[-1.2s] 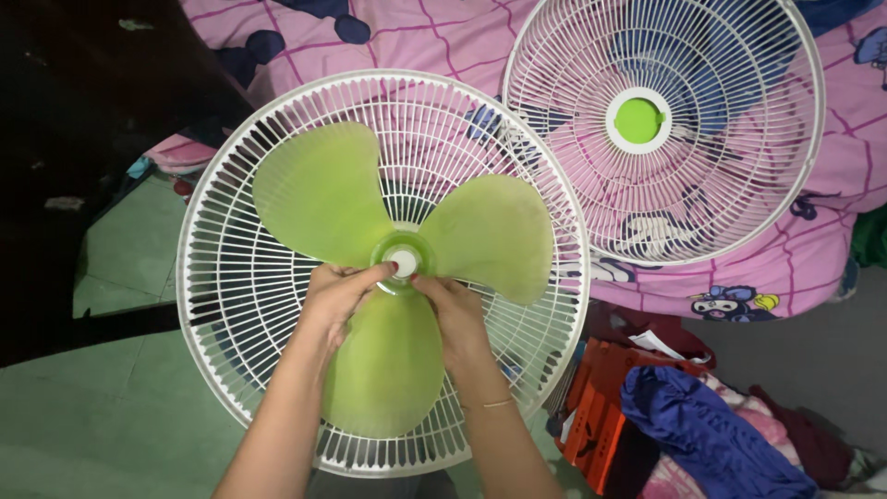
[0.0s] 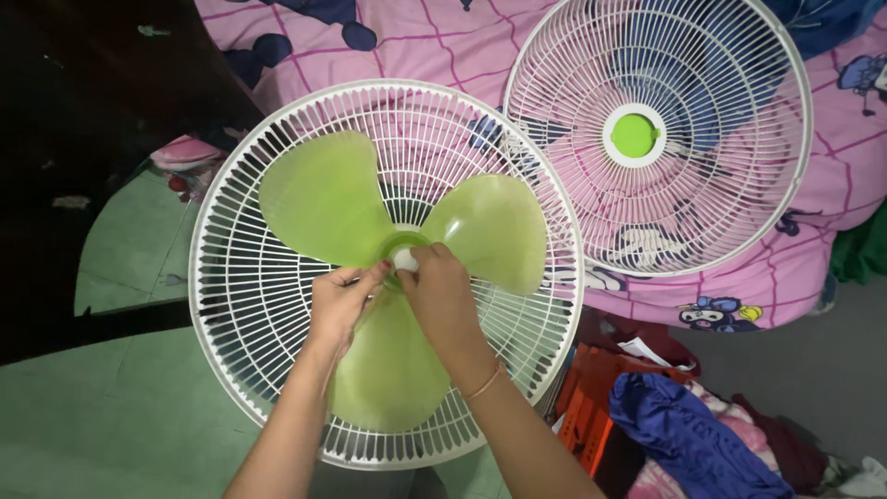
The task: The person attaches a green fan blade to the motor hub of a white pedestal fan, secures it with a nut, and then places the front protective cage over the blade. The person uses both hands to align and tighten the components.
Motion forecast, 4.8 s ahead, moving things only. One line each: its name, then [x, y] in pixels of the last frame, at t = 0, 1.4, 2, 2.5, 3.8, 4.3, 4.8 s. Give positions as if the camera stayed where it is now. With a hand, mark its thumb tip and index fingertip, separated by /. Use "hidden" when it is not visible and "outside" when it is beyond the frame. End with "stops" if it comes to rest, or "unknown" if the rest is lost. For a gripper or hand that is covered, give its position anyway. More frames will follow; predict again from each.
white front fan cage with green center badge: [646, 136] [646, 136] [646, 136] [646, 136] [523, 224] [441, 213] [407, 251]
white round blade nut: [405, 259] [398, 271] [403, 273] [422, 279] stops
green three-leaf fan blade: [401, 266] [401, 276] [401, 275] [407, 280] [430, 302] stops
left hand: [382, 268]/[385, 276] [383, 273]/[385, 284] [383, 272]/[383, 292] [383, 273]/[384, 293] [217, 178]/[299, 181] [193, 266]/[223, 236] [169, 212]/[205, 218]
right hand: [401, 274]/[412, 256] [398, 282]/[413, 250] [404, 282]/[414, 246] [508, 286]/[518, 263] [661, 372]/[669, 369] [620, 333]/[609, 298] [588, 358]/[573, 340]

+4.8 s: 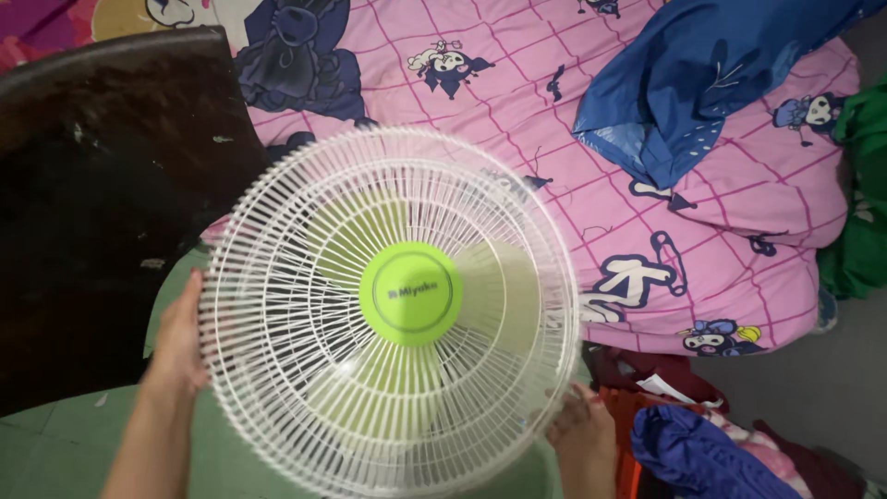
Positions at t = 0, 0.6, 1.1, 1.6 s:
white front fan cage with green center badge: [402, 299] [444, 243] [416, 311] [407, 321]
left hand: [199, 278]/[228, 284] [317, 179]/[289, 125] [281, 252]/[252, 203] [267, 270]/[237, 232]
right hand: [590, 395]/[574, 380] [582, 317]/[588, 303] [550, 371]/[572, 354] [537, 363]/[559, 343]

